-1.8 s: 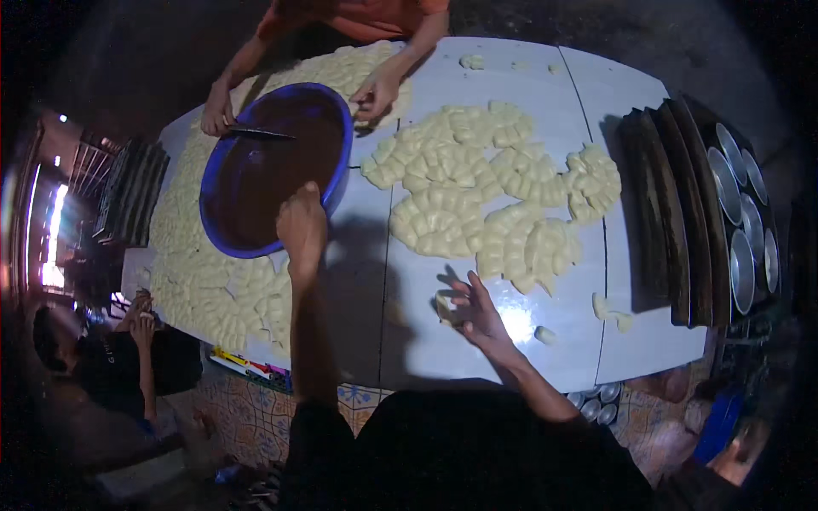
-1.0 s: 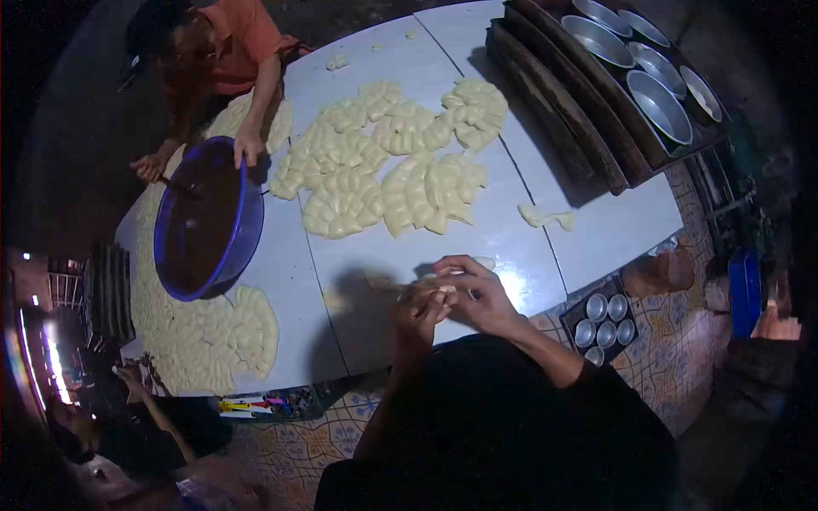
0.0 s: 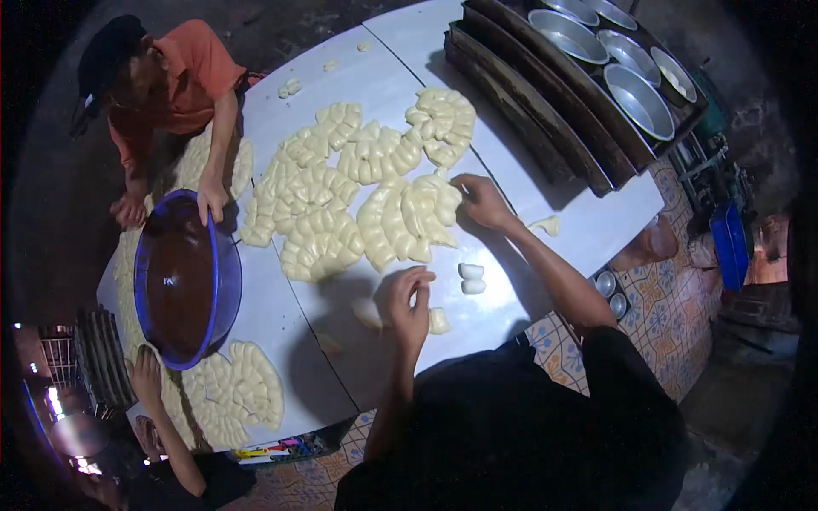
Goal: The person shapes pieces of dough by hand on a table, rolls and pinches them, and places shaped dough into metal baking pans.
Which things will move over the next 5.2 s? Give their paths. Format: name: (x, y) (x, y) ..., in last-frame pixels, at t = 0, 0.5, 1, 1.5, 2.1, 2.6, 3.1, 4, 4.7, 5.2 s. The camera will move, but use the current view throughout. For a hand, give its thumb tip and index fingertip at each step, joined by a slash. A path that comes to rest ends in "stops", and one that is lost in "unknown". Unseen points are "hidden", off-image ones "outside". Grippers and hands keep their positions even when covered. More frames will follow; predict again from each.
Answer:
small filled dough bun: hidden hidden hidden hidden hidden hidden hidden hidden (334, 203) (464, 245)
small torn dough piece: hidden (513, 209) (523, 273) stops
torn dough wedge: hidden hidden hidden (563, 201) (532, 197) stops
elongated dough piece: hidden hidden hidden hidden hidden (473, 202) (546, 194) (512, 224) stops
stretched dough strip: hidden hidden hidden hidden hidden hidden (407, 197) (602, 196) (472, 227) (470, 213)
left hand: (423, 281)/(427, 272) (470, 222)/(450, 185) (425, 220)/(417, 196) (445, 225)/(437, 208) (437, 357)/(425, 343) (454, 218)/(451, 191) (384, 175)/(395, 174) (443, 199)/(440, 205) (315, 199)/(324, 180) (465, 264)/(455, 242)
right hand: (464, 198)/(453, 180) (517, 204)/(525, 194) (492, 219)/(491, 212) (571, 205)/(587, 200) (448, 189)/(430, 171) (466, 204)/(471, 195) (568, 175)/(566, 169) (619, 194)/(605, 170) (494, 198)/(489, 192) (478, 213)/(470, 194)

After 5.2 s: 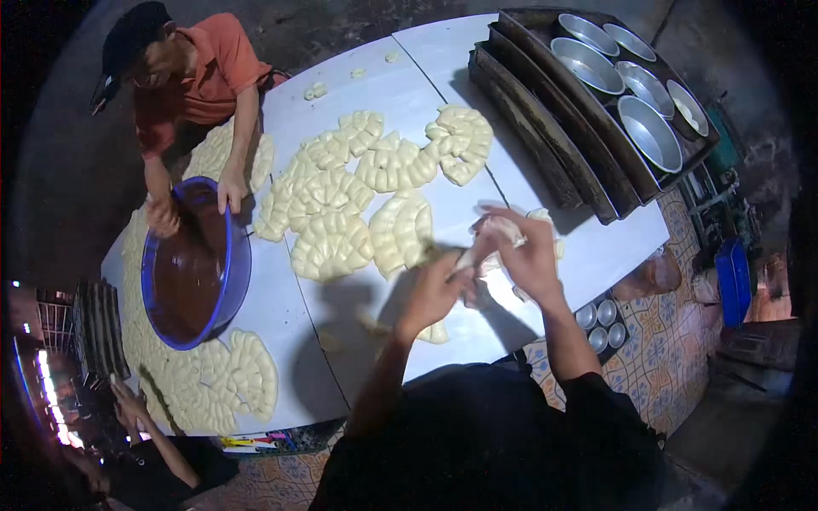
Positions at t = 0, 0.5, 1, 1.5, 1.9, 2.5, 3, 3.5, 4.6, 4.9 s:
small filled dough bun: (470, 258) (397, 281) (343, 303) (366, 327) (394, 324) (433, 307) (410, 346) (231, 293) hidden hidden
left hand: (470, 277)/(462, 255) (406, 286)/(403, 263) (323, 301)/(318, 289) (347, 326)/(341, 304) (388, 328)/(399, 310) (424, 330)/(418, 307) (368, 357)/(387, 329) (194, 261)/(223, 279) (395, 347)/(399, 339) (433, 366)/(408, 322)
right hand: (487, 228)/(481, 210) (454, 268)/(461, 232) (483, 263)/(478, 257) (479, 263)/(478, 242) (503, 277)/(498, 268) (441, 316)/(435, 299) (377, 385)/(354, 359) (358, 338)/(354, 287) (406, 356)/(402, 344) (435, 356)/(417, 345)

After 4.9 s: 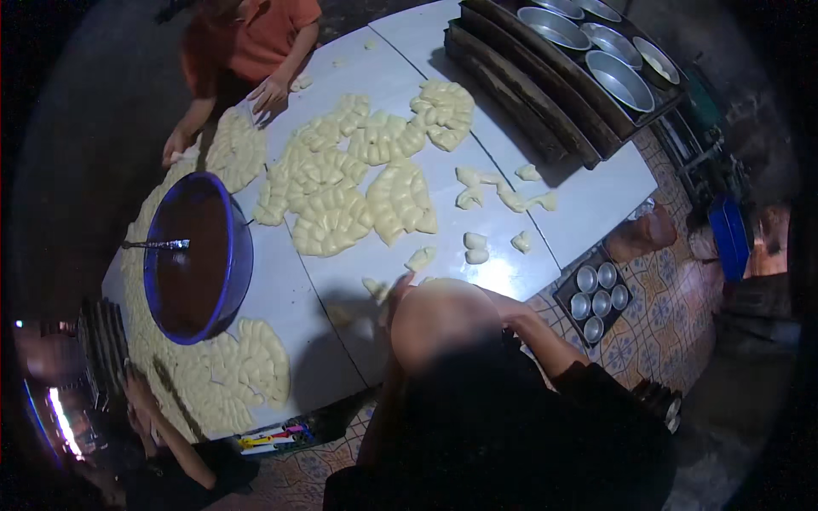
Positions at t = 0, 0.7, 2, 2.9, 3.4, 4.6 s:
small filled dough bun: hidden hidden (242, 260) (381, 295) (435, 304) (494, 256)
left hand: (445, 316)/(415, 274) (369, 306)/(377, 298) (229, 231)/(241, 245) (393, 305)/(385, 287) (446, 307)/(434, 293) (438, 315)/(432, 277)
right hand: (446, 307)/(426, 301) (516, 229)/(519, 209) (360, 280)/(359, 232) (402, 308)/(393, 296) (448, 296)/(444, 276) (478, 296)/(472, 278)

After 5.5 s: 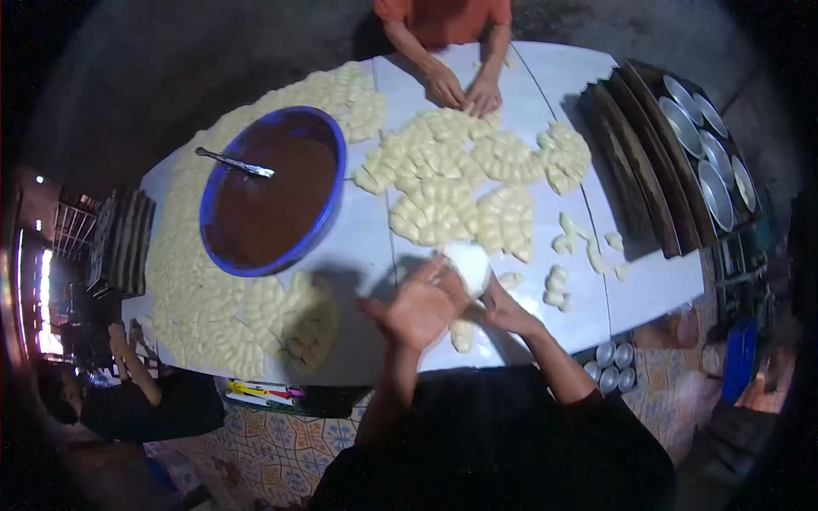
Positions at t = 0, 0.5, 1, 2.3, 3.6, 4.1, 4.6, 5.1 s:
small filled dough bun: (467, 268) (314, 215) (459, 284) (572, 286) stops
small filled dough bun: (510, 280) (510, 280) (510, 280) (508, 281) (319, 229) (443, 283) (492, 319) (523, 314)
left hand: (351, 286)/(437, 245) (290, 195)/(316, 214) (456, 293)/(454, 277) (460, 304)/(464, 299) (306, 180)/(316, 209) (426, 271)/(435, 264) (486, 311)/(486, 310) (503, 320)/(502, 304)
right hand: (484, 311)/(465, 246) (466, 290)/(460, 254) (473, 307)/(471, 289) (517, 286)/(522, 274) (458, 293)/(456, 253) (459, 280)/(454, 280) (493, 315)/(489, 304) (521, 321)/(507, 295)

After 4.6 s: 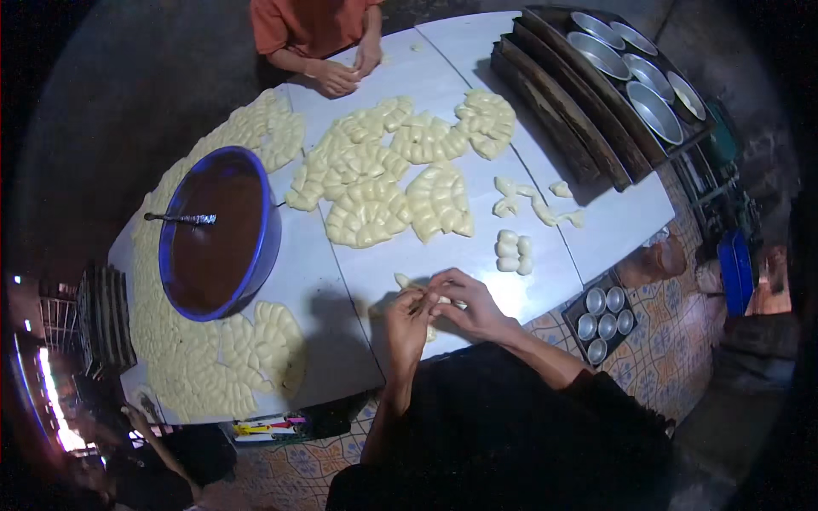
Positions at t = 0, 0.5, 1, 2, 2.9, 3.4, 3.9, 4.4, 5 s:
small filled dough bun: (441, 301) (475, 288) (485, 248) (655, 108) hidden hidden hidden hidden hidden
small filled dough bun: hidden hidden (409, 289) (496, 275) (512, 245) (426, 294) (256, 249) (397, 269) (477, 296)
left hand: (435, 294)/(436, 293) (453, 299)/(448, 284) (398, 302)/(403, 298) (493, 267)/(493, 257) (495, 269)/(491, 246) (384, 298)/(406, 280) (224, 214)/(254, 235) (371, 271)/(382, 261) (474, 296)/(469, 294)
right hand: (439, 297)/(433, 287) (476, 296)/(454, 273) (455, 313)/(437, 291) (652, 117)/(645, 96) (515, 254)/(503, 228) (408, 308)/(393, 278) (394, 302)/(382, 259) (414, 271)/(408, 261) (484, 292)/(477, 280)

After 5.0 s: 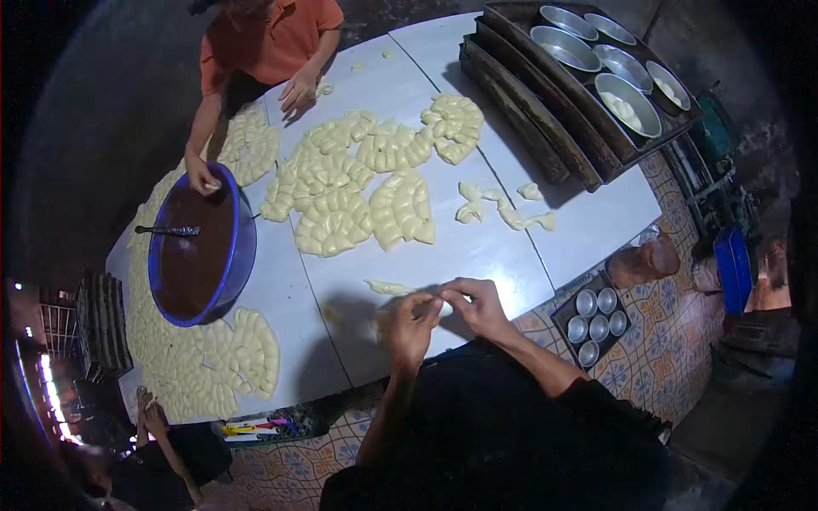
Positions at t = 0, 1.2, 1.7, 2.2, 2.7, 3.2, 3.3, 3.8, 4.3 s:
small filled dough bun: (437, 301) (460, 260) (460, 260) (460, 260) (460, 260) (460, 260) (460, 260) (460, 260) hidden
small filled dough bun: hidden (408, 290) (285, 236) (270, 259) (396, 287) (427, 277) (432, 275) (459, 266) hidden
lumpy dough piece: (383, 327) (383, 327) (383, 327) (383, 327) hidden hidden hidden hidden (406, 276)
left hand: (436, 302)/(433, 299) (402, 294)/(395, 284) (224, 253)/(269, 224) (225, 257)/(265, 249) (391, 292)/(387, 274) (432, 299)/(427, 284) (438, 303)/(437, 289) (377, 300)/(370, 289) (396, 293)/(382, 273)
right hand: (442, 298)/(437, 286) (401, 281)/(394, 273) (377, 301)/(372, 243) (359, 280)/(358, 253) (406, 288)/(397, 278) (440, 287)/(432, 270) (446, 307)/(428, 303) (468, 245)/(456, 234) (409, 281)/(392, 254)

